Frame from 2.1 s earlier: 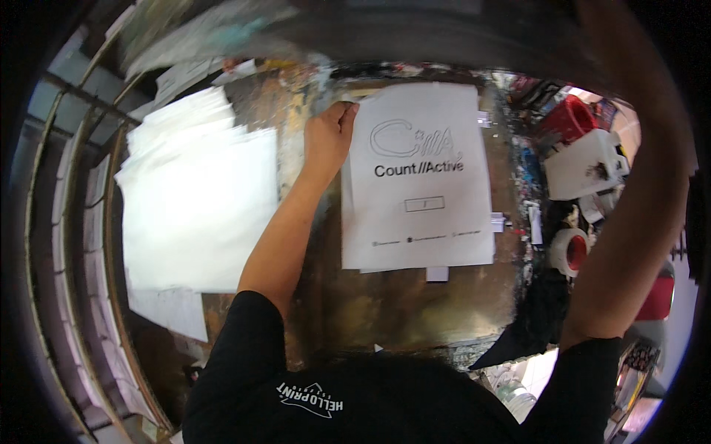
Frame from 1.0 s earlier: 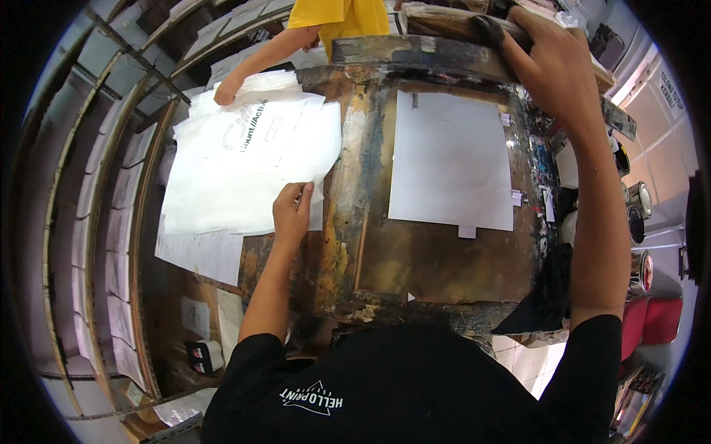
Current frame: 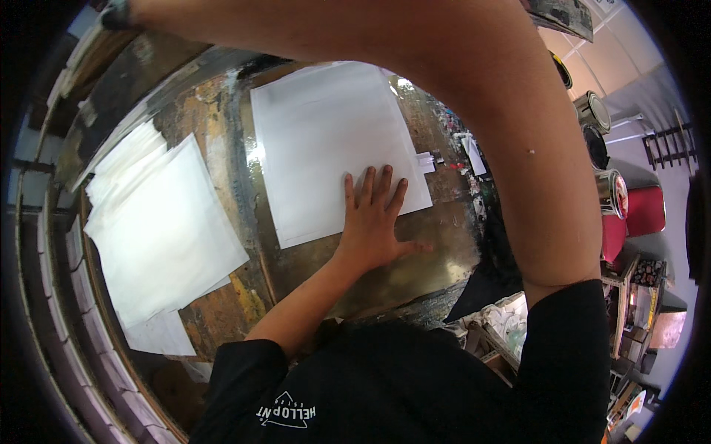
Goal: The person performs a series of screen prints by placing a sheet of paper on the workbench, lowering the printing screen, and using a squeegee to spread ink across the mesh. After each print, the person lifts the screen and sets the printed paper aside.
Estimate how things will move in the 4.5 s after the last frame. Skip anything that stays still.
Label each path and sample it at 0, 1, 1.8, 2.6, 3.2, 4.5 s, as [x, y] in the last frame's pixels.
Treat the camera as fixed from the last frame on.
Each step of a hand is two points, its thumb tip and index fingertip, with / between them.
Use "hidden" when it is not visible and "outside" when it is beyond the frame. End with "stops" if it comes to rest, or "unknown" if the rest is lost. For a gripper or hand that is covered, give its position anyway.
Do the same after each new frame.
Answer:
wooden screen printing frame: [167, 72] [296, 126] [338, 146] [338, 146] [304, 103] [268, 49]
wooden squeegee: hidden [328, 151] [322, 62] [366, 217] [306, 94] outside
white paper sheet: [336, 150] [326, 250] [326, 250] [326, 250] [326, 250] [134, 232]
left hand: [425, 248]/[399, 179] [261, 268]/[212, 213] [314, 288]/[259, 249] [308, 274]/[260, 242] [188, 215]/[163, 186] [153, 248]/[136, 246]
right hand: outside [350, 164]/[317, 107] [335, 69]/[321, 54] [376, 213]/[365, 206] [295, 123]/[324, 72] outside

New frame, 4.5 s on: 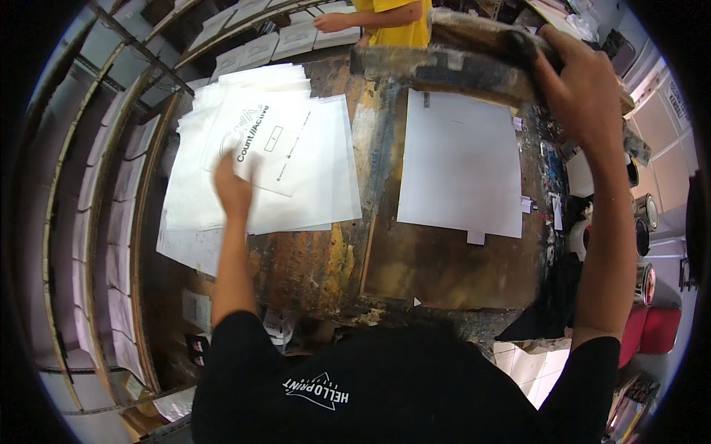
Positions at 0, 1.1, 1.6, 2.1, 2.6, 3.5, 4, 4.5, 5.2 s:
wooden screen printing frame: [472, 69] [455, 49] [487, 83] [464, 164] [464, 164] [495, 132] [496, 38] [460, 49] [481, 72]
wooden squeegee: [517, 42] hidden [530, 59] [475, 217] [472, 124] [511, 173] [523, 19] [515, 14] [530, 40]
white paper sheet: hidden [465, 167] [475, 167] [475, 167] [475, 167] [475, 167] [457, 172] [394, 160] [207, 101]
left hand: [260, 167]/[242, 156] [502, 283]/[509, 220] [484, 216]/[459, 171] [402, 256]/[370, 208] [395, 270]/[365, 214] [400, 200]/[350, 148] [424, 105]/[419, 96] [306, 130]/[305, 137] [385, 258]/[366, 201]
right hand: [526, 48]/[537, 30] [529, 43]/[558, 89] [513, 52]/[536, 55] [484, 229]/[483, 205] [480, 124]/[472, 114] [503, 186]/[523, 159] outside/[556, 40] [525, 11]/[548, 31] [534, 50]/[543, 30]

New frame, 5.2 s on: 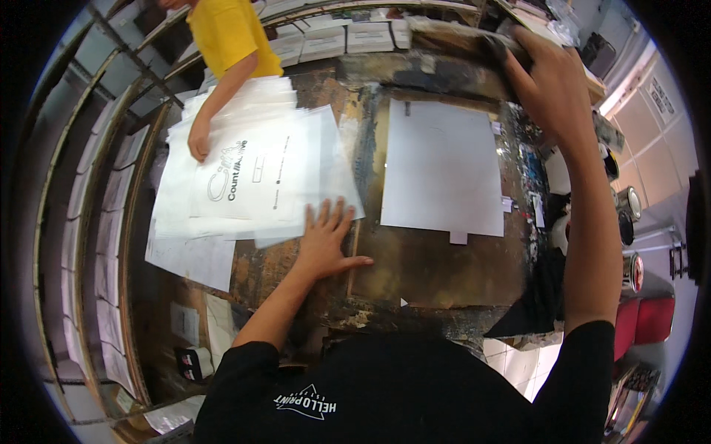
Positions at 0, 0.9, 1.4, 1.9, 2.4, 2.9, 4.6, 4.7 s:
wooden screen printing frame: [455, 78] [471, 69] [455, 138] [445, 167] [445, 167] [445, 167] [449, 93] [446, 89]
wooden squeegee: [500, 44] [483, 118] [473, 151] [450, 98] [452, 132] [457, 218] [492, 68] [491, 66]
white paper sheet: [322, 178] [447, 170] [448, 223] hidden hidden hidden [250, 180] [243, 178]
left hand: [371, 261]/[351, 207] [485, 283]/[491, 227] [386, 215]/[349, 163] [386, 271]/[351, 218] [385, 269]/[355, 219] [382, 258]/[353, 216] [188, 203]/[188, 211] [188, 203]/[184, 212]
right hand: [504, 53]/[513, 35] [487, 25]/[522, 61] [485, 168]/[483, 135] [458, 107]/[453, 90] [459, 141]/[455, 126] [462, 223]/[460, 215] [502, 75]/[515, 50] [502, 76]/[514, 52]

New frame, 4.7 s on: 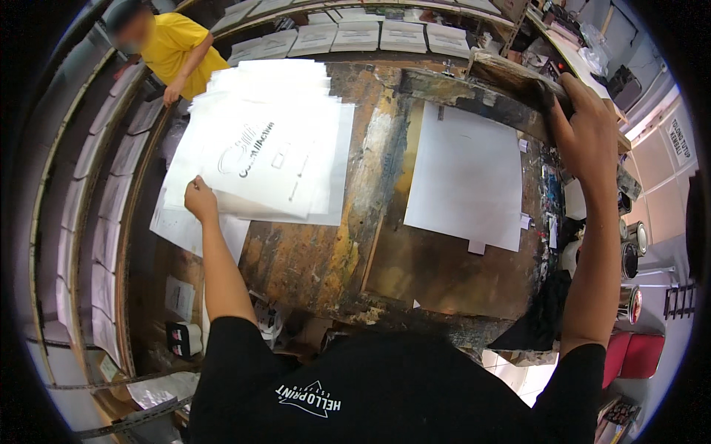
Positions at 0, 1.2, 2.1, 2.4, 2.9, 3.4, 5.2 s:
wooden screen printing frame: [489, 98] [492, 73] [471, 173] [471, 173] [471, 173] [495, 155] [509, 79]
wooden squeegee: [539, 84] hidden [474, 232] [478, 184] [482, 116] [504, 205] [551, 65]
white paper sheet: [267, 153] [510, 119] hidden hidden hidden hidden hidden
white paper sheet: hidden [510, 172] hidden hidden hidden hidden [285, 173]
left hand: [204, 172]/[197, 181] [490, 284]/[499, 229] [404, 257]/[375, 209] [399, 264]/[373, 214] [401, 263]/[374, 206] [423, 215]/[376, 160] [380, 245]/[370, 189]
right hand: [548, 96]/[561, 75] [552, 52]/[579, 111] [481, 236]/[481, 217] [487, 185]/[481, 176] [487, 128]/[485, 109] [497, 216]/[513, 194] [555, 64]/[563, 66]

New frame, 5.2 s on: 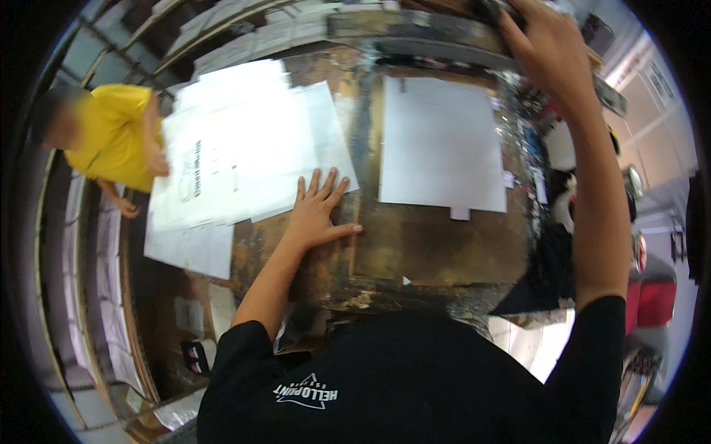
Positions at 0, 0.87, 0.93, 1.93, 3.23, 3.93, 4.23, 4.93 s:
wooden screen printing frame: [455, 39] [449, 49] [445, 46] [445, 152] [456, 114] [452, 25] [438, 51] [453, 55]
wooden squeegee: [494, 13] hidden hidden [447, 78] [483, 148] outside [477, 14] [477, 27]
white paper sheet: [311, 150] [450, 150] [451, 149] hidden [436, 191] [424, 138] [312, 173] [137, 238]
left hand: [363, 232]/[344, 177] [484, 256]/[489, 203] [487, 252]/[491, 198] [391, 251]/[350, 196] [370, 173]/[323, 134] [350, 101]/[347, 102] [231, 189]/[232, 194] [433, 238]/[419, 178]
right hand: [497, 11]/[509, 12] outside/[509, 22] outside/[511, 31] [452, 88]/[447, 70] [467, 158]/[487, 134] outside/[514, 18] [472, 2]/[506, 33] [468, 3]/[508, 39]

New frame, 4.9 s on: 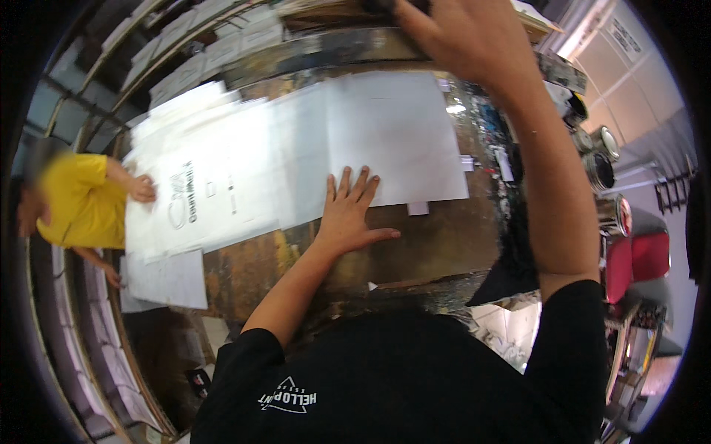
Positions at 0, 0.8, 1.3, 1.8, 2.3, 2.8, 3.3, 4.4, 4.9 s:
wooden screen printing frame: [378, 47] [362, 39] [392, 131] [393, 141] [393, 141] [393, 114] [362, 6] [363, 48] [370, 30]
wooden squeegee: [389, 11] [408, 123] [412, 164] [402, 142] [388, 75] [426, 160] hidden [406, 7] [407, 24]
white paper sheet: [333, 150] [406, 135] hidden hidden hidden hidden [393, 133] [174, 218] [174, 218]
white paper sheet: hidden hidden hidden hidden hidden hidden hidden [240, 179] [395, 141]
left hand: [396, 237]/[373, 177] [454, 239]/[446, 174] [351, 235]/[312, 197] [349, 255]/[307, 211] [349, 253]/[304, 208] [324, 201]/[268, 167] [342, 95]/[334, 86] [305, 249]/[273, 203] [456, 238]/[443, 180]
right hand: outside/[430, 16] outside/[442, 14] [423, 178]/[416, 149] [414, 142]/[404, 134] [398, 84]/[387, 64] [422, 172]/[432, 140] outside [417, 6]/outside outside/[457, 17]

